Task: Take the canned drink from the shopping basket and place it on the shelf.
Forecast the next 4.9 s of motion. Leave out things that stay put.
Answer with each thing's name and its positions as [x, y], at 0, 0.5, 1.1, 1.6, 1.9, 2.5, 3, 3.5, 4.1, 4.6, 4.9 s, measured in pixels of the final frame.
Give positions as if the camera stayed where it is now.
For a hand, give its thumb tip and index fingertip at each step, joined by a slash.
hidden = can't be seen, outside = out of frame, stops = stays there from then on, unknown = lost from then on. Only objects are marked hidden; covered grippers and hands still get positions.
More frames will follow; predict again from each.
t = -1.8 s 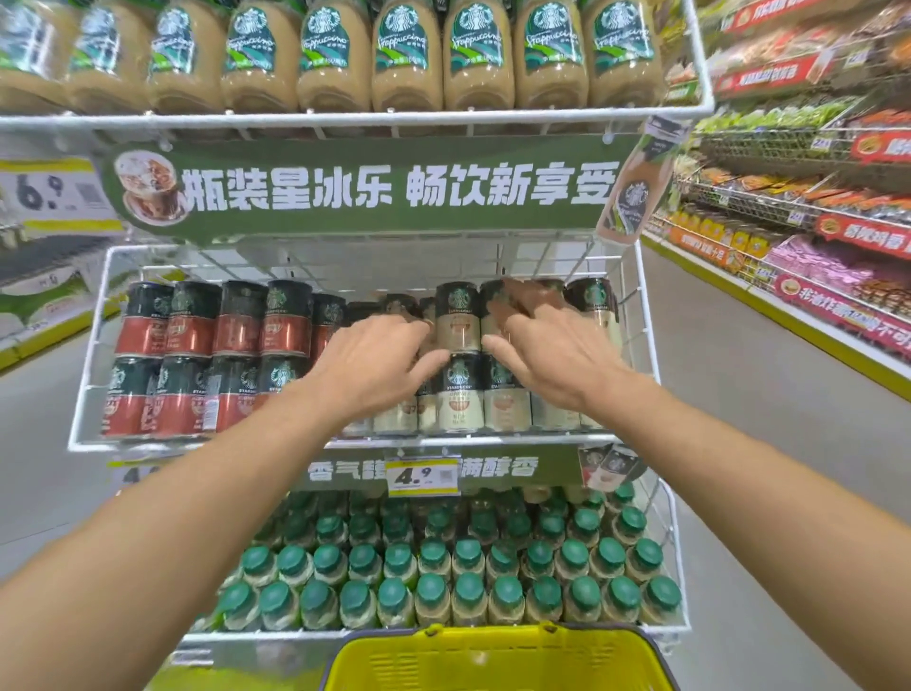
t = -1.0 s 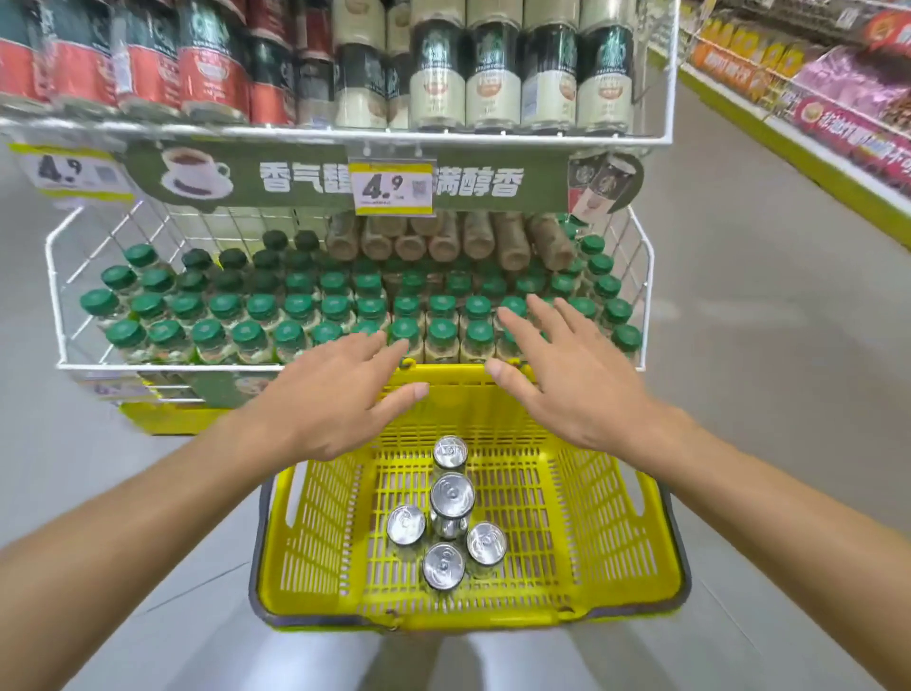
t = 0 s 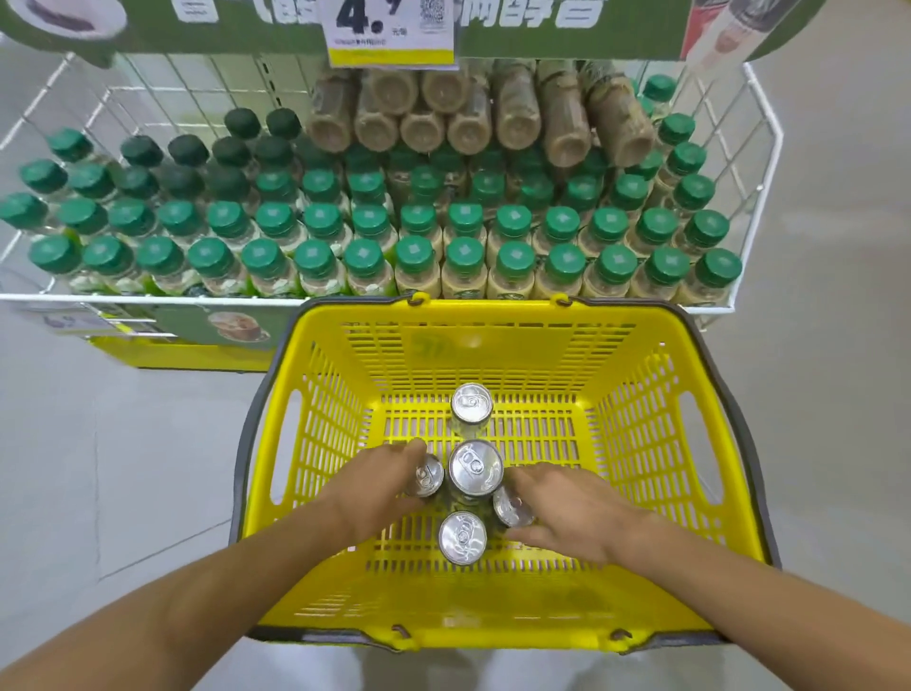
black and cream Starbucks can: [427, 477] [379, 209] hidden outside outside outside outside outside stops
black and cream Starbucks can: [512, 503] [583, 195] hidden outside outside outside outside outside stops
left hand: [418, 499]/[417, 464] [380, 276]/[390, 211] unknown
right hand: [509, 535]/[521, 498] [584, 272]/[556, 213] unknown

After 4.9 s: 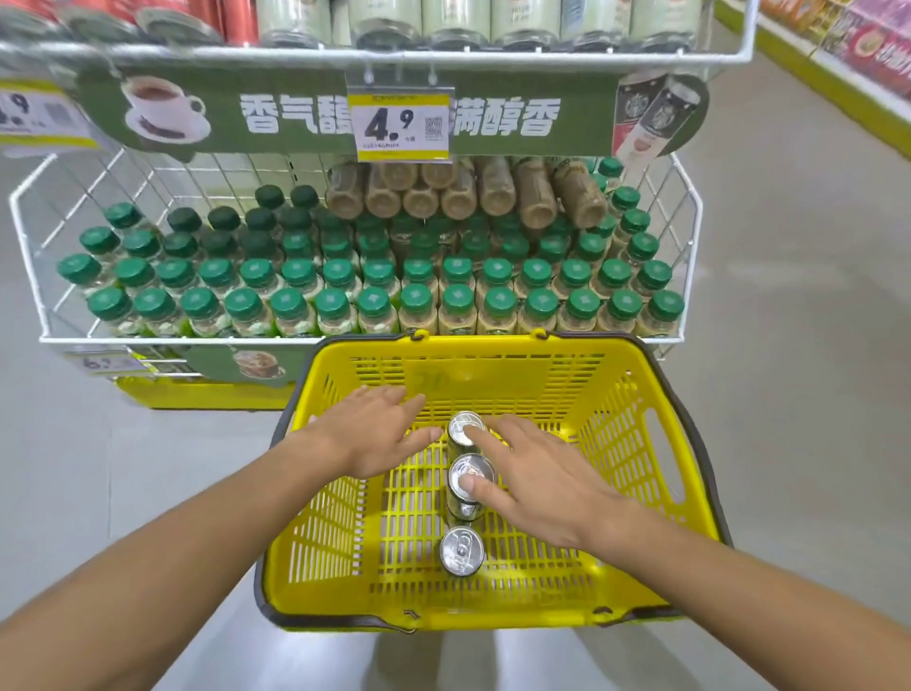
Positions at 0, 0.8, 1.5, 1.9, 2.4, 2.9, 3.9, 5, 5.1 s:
black and cream Starbucks can: [465, 432] [466, 434] [440, 402] [390, 195] outside outside outside outside outside
black and cream Starbucks can: [471, 480] [470, 479] [491, 424] [495, 175] outside outside outside stops
left hand: [435, 432]/[421, 392] [479, 426]/[454, 435] [446, 380]/[439, 400] [384, 130]/[385, 177] outside outside outside outside outside
right hand: [465, 473]/[467, 425] [457, 496]/[454, 437] [478, 438]/[482, 390] [478, 186]/[475, 119] outside outside outside outside outside

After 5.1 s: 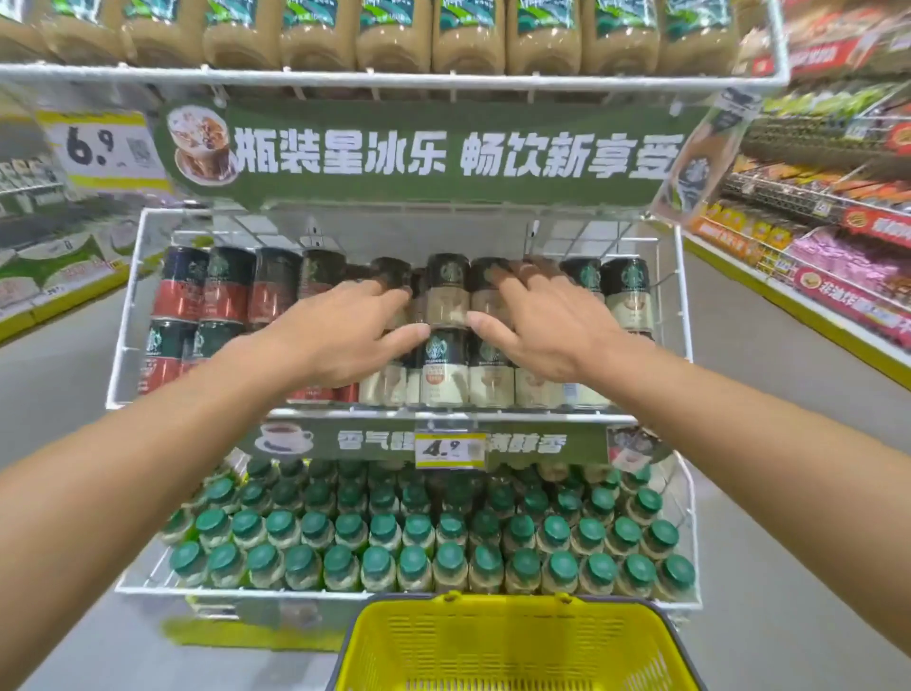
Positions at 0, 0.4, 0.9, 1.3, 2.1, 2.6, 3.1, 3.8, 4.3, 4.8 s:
black and cream Starbucks can: outside outside outside outside outside [485, 439] [392, 346] [390, 374] [397, 381] [494, 619]
black and cream Starbucks can: outside outside outside outside outside [409, 447] [342, 357] [345, 376] [343, 386] [446, 616]
left hand: [425, 324]/[392, 310] [468, 556]/[441, 497] outside outside outside [399, 393]/[391, 433] [343, 308]/[313, 340] [342, 324]/[335, 361] [340, 333]/[328, 376] [440, 552]/[406, 591]
right hand: [470, 311]/[511, 303] [557, 524]/[579, 453] outside/[529, 669] outside [531, 662]/outside [506, 393]/[535, 430] [414, 300]/[429, 349] [427, 328]/[424, 360] [426, 322]/[428, 356] [506, 546]/[526, 584]

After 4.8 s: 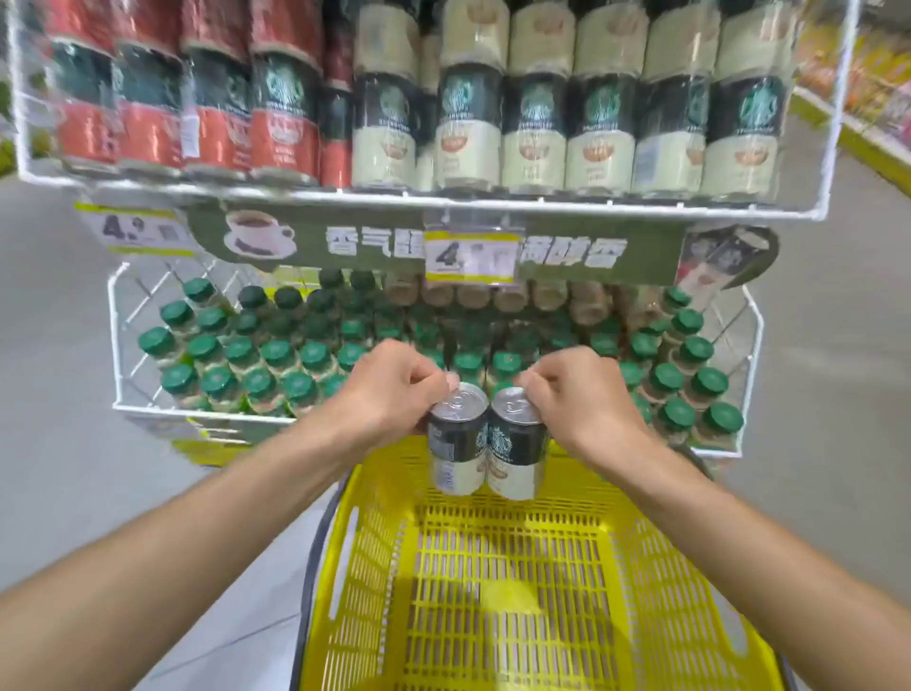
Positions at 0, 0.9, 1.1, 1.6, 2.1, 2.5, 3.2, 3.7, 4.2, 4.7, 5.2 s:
black and cream Starbucks can: [515, 443] [529, 555] [531, 556] [550, 502] [486, 38] outside outside outside outside outside outside
black and cream Starbucks can: [458, 439] [489, 554] [487, 553] [496, 492] [392, 131] [399, 71] [399, 96] [398, 94] [400, 109] [402, 107] [401, 81]
left hand: [453, 376]/[413, 414] [492, 532]/[481, 547] [492, 580]/[485, 530] [503, 514]/[499, 464] [398, 143]/[381, 100] [422, 36]/[382, 40] [427, 46]/[368, 77] [423, 44]/[367, 88] [418, 36]/[369, 79] [416, 28]/[363, 67] outside
right hand: [533, 374]/[556, 411] [538, 529]/[533, 536] [526, 558]/[530, 535] [543, 494]/[545, 462] outside/[476, 24] outside outside outside outside outside outside

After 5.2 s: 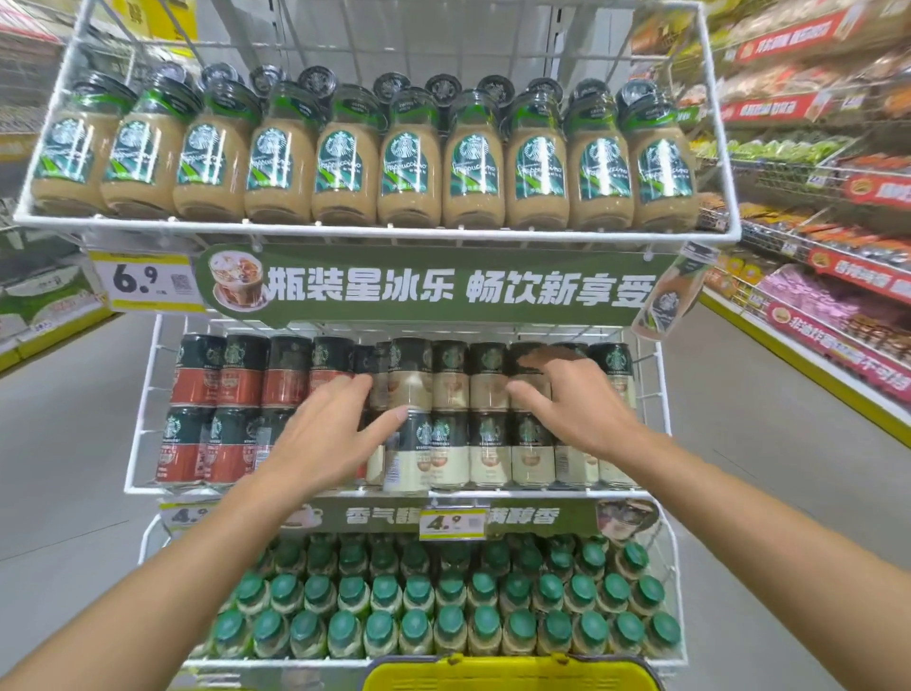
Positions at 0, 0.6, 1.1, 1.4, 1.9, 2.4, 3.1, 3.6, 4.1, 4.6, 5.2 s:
black and cream Starbucks can: [410, 375] [409, 374] [410, 375] [410, 380] [410, 390] [410, 408] [408, 450] stops
black and cream Starbucks can: [408, 453] [408, 453] [405, 452] [401, 456] [406, 473] [410, 496] [497, 479] [600, 442] [540, 438] [408, 369] [410, 372]
left hand: [405, 405]/[366, 395] [411, 353]/[405, 331] [415, 356]/[407, 336] [428, 354]/[408, 346] [429, 367]/[413, 348] [428, 384]/[405, 364] [429, 427]/[404, 402] [426, 428]/[400, 404] [424, 426]/[398, 399] [423, 427]/[394, 422] [428, 419]/[394, 423]
right hand: [513, 380]/[535, 400] [433, 417]/[458, 401] [390, 442]/[437, 450] [380, 441]/[430, 432] [384, 457]/[431, 443] [388, 482]/[431, 454] [482, 467]/[517, 428] [584, 424]/[610, 412] [520, 422]/[548, 409] [392, 356]/[423, 371] [388, 356]/[434, 361]

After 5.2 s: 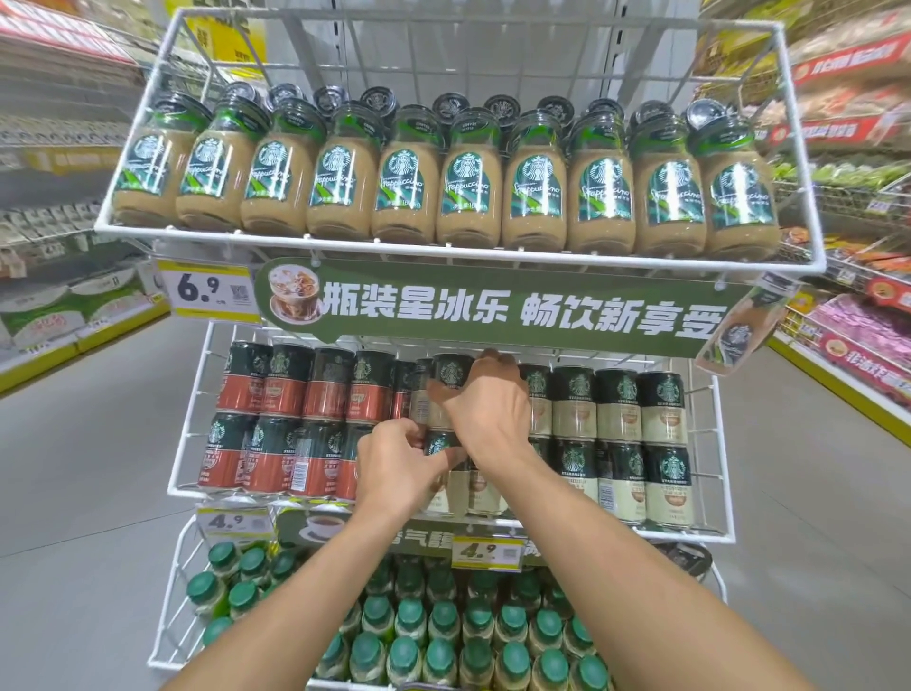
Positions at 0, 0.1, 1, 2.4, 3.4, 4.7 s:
left hand: [469, 442]/[435, 444] [468, 445]/[433, 446] [461, 457]/[422, 402] [548, 377]/[545, 365] [662, 477]/[621, 387] [628, 450]/[580, 415]
right hand: [430, 375]/[475, 381] [429, 376]/[477, 378] [489, 390]/[517, 396] [660, 391]/[661, 376] [647, 431]/[663, 384] [648, 447]/[665, 407]

